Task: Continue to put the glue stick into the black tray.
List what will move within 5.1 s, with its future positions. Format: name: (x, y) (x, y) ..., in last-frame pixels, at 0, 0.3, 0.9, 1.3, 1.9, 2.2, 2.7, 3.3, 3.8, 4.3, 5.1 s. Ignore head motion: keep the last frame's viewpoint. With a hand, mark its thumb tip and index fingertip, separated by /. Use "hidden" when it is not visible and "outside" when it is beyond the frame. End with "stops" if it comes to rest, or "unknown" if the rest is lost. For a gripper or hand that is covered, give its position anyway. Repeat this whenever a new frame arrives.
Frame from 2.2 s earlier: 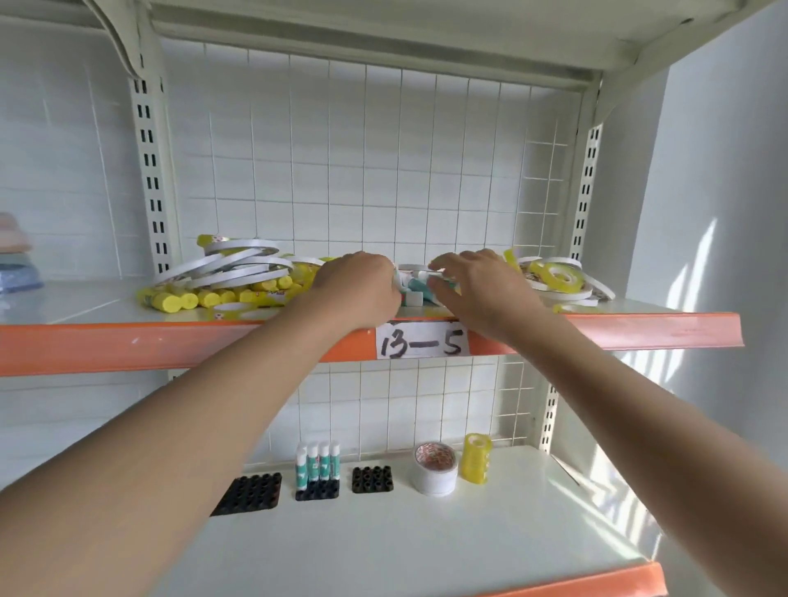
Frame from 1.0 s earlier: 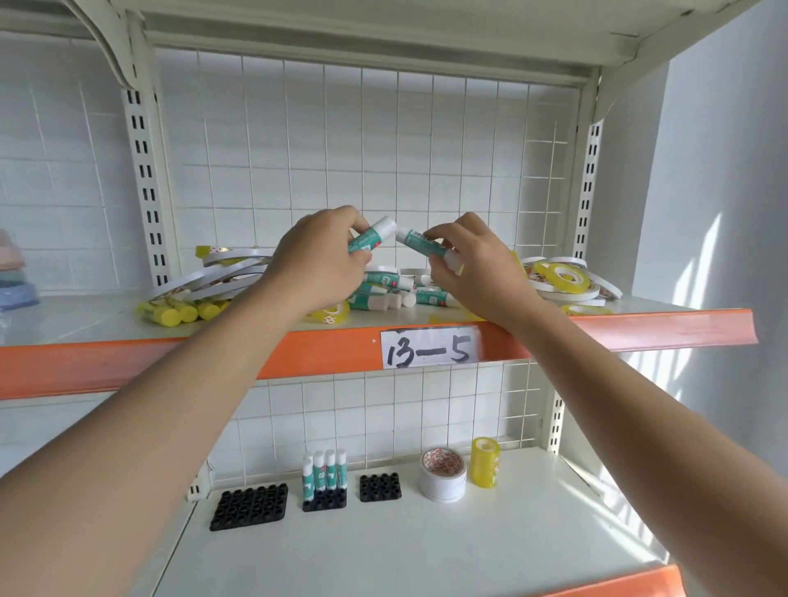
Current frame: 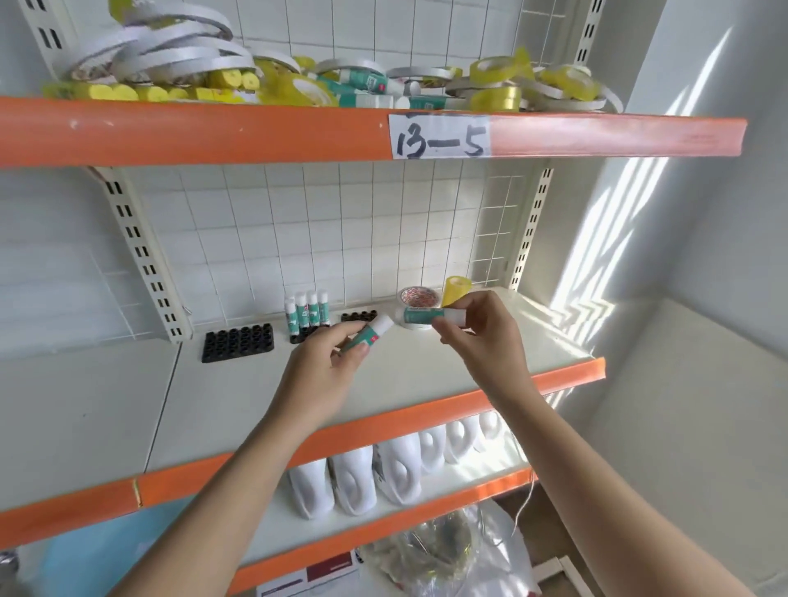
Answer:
green and white glue stick: (367, 335) (366, 352) (380, 372) (368, 367) (327, 370) (324, 364) (337, 360) (317, 342) (305, 316) stops
green and white glue stick: (431, 316) (421, 339) (419, 351) (397, 353) (376, 353) (373, 340) (363, 334) stops
left hand: (362, 345)/(373, 329) (367, 356)/(368, 347) (384, 363)/(381, 363) (378, 362)/(371, 363) (329, 360)/(323, 360) (326, 369)/(315, 361) (327, 366)/(325, 365) (282, 398)/(286, 391) stops
right hand: (436, 320)/(454, 310) (432, 336)/(438, 325) (421, 342)/(429, 336) (399, 345)/(406, 339) (374, 370)/(383, 364) (369, 358)/(377, 353) (343, 350)/(348, 344) (320, 337)/(322, 332) (310, 309)/(311, 304) (316, 315)/(303, 304) (318, 305)/(301, 292)

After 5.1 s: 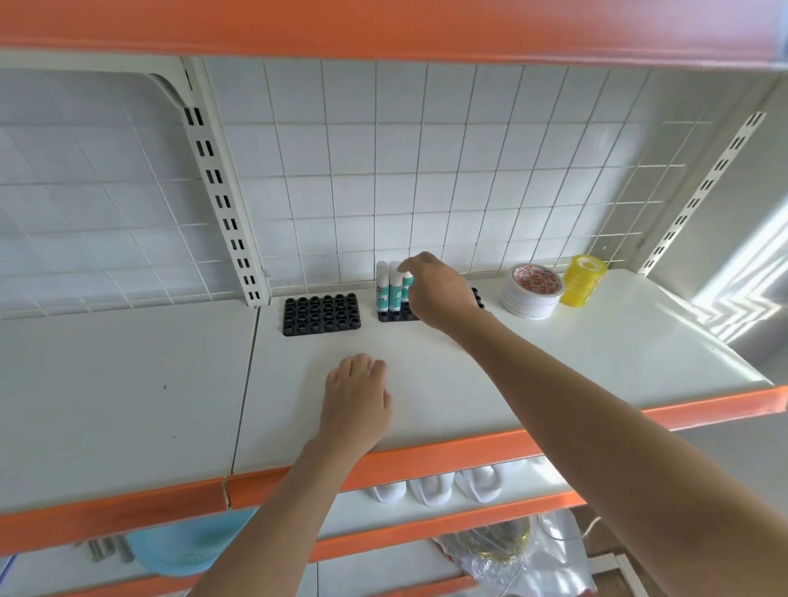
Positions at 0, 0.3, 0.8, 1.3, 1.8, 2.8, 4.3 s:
green and white glue stick: (486, 331) (486, 331) (475, 326) (420, 283) (410, 290) stops
left hand: (376, 392)/(377, 382) (395, 396)/(392, 389) (406, 397)/(404, 391) (407, 395)/(406, 391) (409, 394)/(408, 394) (448, 367)/(441, 370) outside
right hand: (422, 283)/(400, 264) (487, 300)/(481, 291) (471, 320)/(471, 312) (423, 281)/(423, 271) (438, 296)/(414, 280) (495, 322)/(491, 278) outside

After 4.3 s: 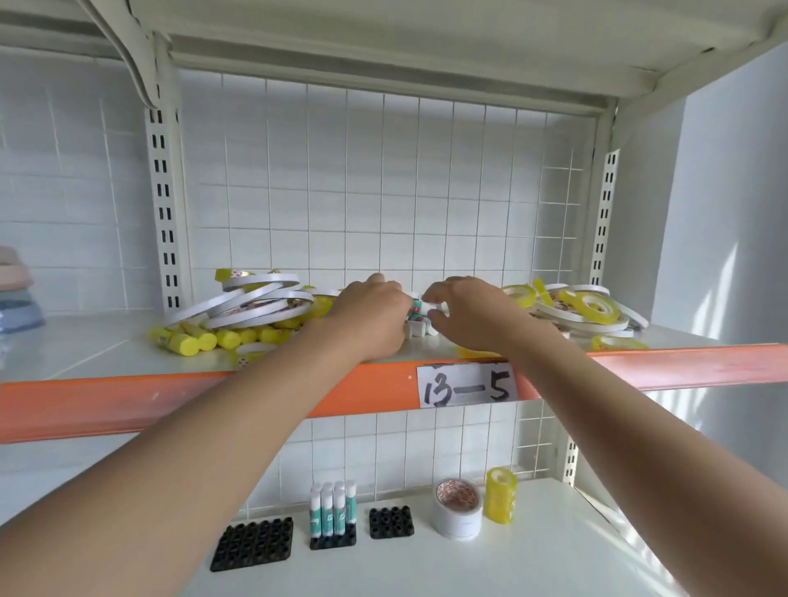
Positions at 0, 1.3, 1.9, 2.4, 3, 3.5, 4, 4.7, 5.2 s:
green and white glue stick: hidden (406, 284) (434, 410) (379, 554) (377, 578) (386, 576) stops
green and white glue stick: hidden (428, 290) (489, 387) (416, 560) (414, 573) (414, 562) (409, 558) (354, 509) (350, 512)
left hand: (400, 315)/(396, 316) (411, 285)/(402, 275) (458, 415)/(446, 385) (385, 537)/(390, 532) (382, 596)/(382, 575) (387, 595)/(385, 586) outside outside outside
right hand: (430, 308)/(422, 295) (440, 263)/(440, 268) (506, 363)/(547, 352) (431, 535)/(437, 536) (415, 557)/(416, 556) (411, 575)/(410, 550) (410, 566)/(408, 544) (357, 512)/(358, 495) (373, 507)/(352, 497)

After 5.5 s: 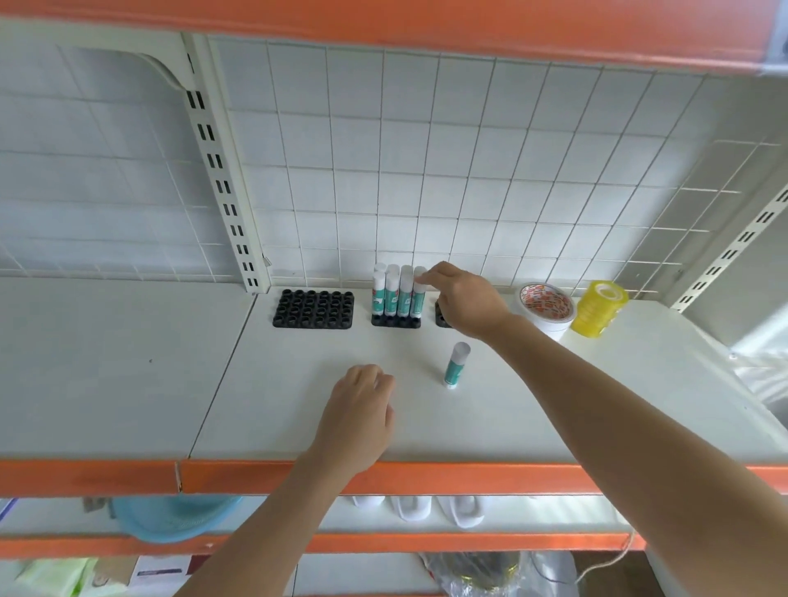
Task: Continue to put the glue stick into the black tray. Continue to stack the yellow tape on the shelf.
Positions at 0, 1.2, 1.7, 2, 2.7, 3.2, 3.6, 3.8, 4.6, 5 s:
green and white glue stick: (457, 366) (423, 336) (388, 301) (379, 304) stops
left hand: (380, 401)/(384, 399) (380, 403)/(384, 395) (382, 413)/(384, 400) (382, 409)/(385, 397) (379, 417)/(382, 402) (391, 397)/(391, 381) (624, 360)/(610, 362) outside outside outside
right hand: (452, 291)/(420, 276) (423, 340)/(427, 318) (393, 304)/(392, 288) (395, 300)/(383, 290) (412, 307)/(374, 275) (437, 331)/(431, 288) (691, 340)/(699, 284) outside outside outside

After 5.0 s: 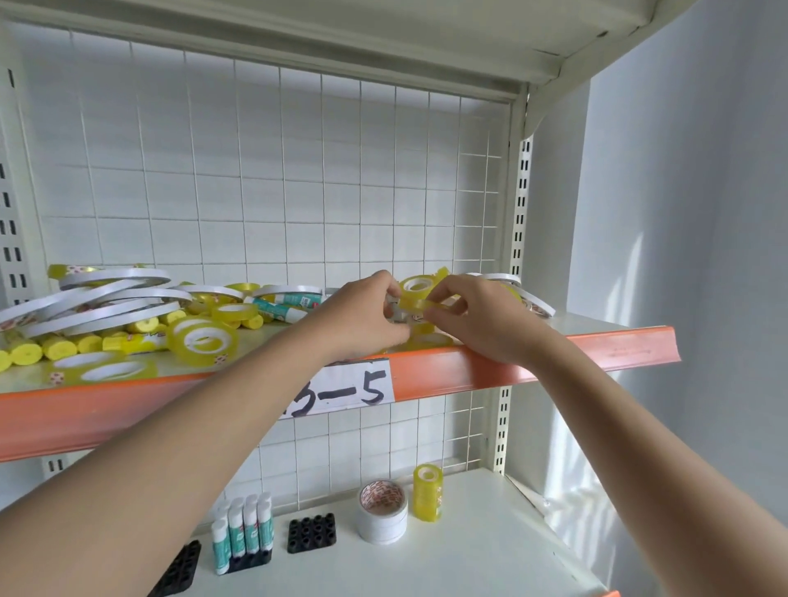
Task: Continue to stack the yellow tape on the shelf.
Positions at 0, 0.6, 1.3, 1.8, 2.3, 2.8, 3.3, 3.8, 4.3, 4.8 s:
yellow tape roll: hidden (395, 298) (354, 543) outside (395, 594) (441, 560) (437, 579) stops
yellow tape roll: hidden (461, 262) (446, 530) (411, 591) (456, 565) (473, 549) (474, 550) (460, 513) (428, 470) (427, 471)
left hand: (410, 326)/(403, 293) (409, 291)/(399, 290) (363, 575)/(354, 556) outside outside (452, 572)/(439, 562) (400, 591)/(400, 586) stops
right hand: (422, 306)/(427, 303) (462, 274)/(467, 271) (434, 563)/(446, 541) outside (455, 582)/(460, 572) (474, 555)/(474, 554) (476, 564)/(477, 552) (461, 530)/(463, 520) (427, 479)/(429, 470) (427, 485)/(431, 474)

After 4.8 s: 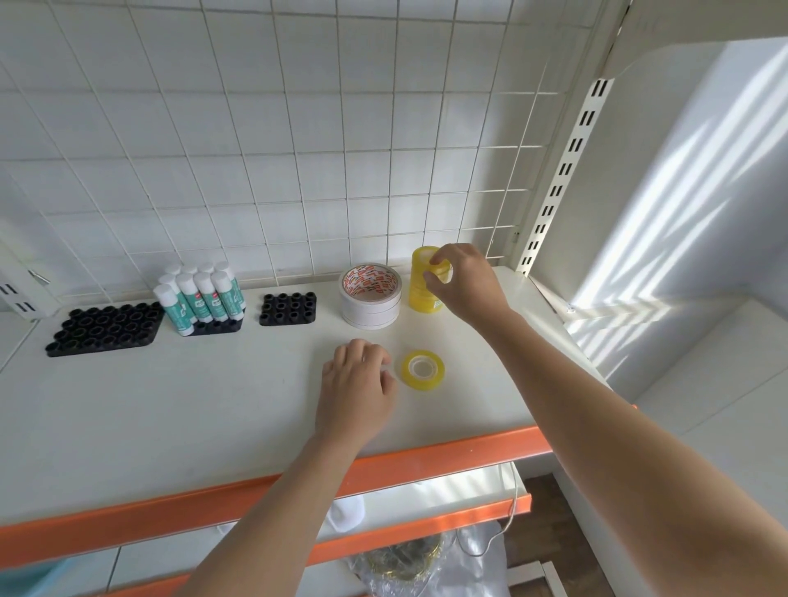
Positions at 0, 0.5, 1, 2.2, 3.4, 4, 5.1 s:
yellow tape roll: (422, 369) (422, 369) (422, 369) (425, 363) (430, 251) (430, 252) (446, 254)
left hand: (380, 378)/(383, 369) (379, 376)/(383, 367) (379, 377)/(383, 368) (377, 377)/(381, 368) (379, 378)/(383, 369) (380, 376)/(384, 368) (446, 328)/(429, 328)
right hand: (428, 275)/(435, 264) (426, 273)/(434, 263) (427, 273)/(436, 262) (428, 383)/(430, 363) (428, 268)/(435, 255) (428, 269)/(436, 257) (477, 262)/(479, 217)

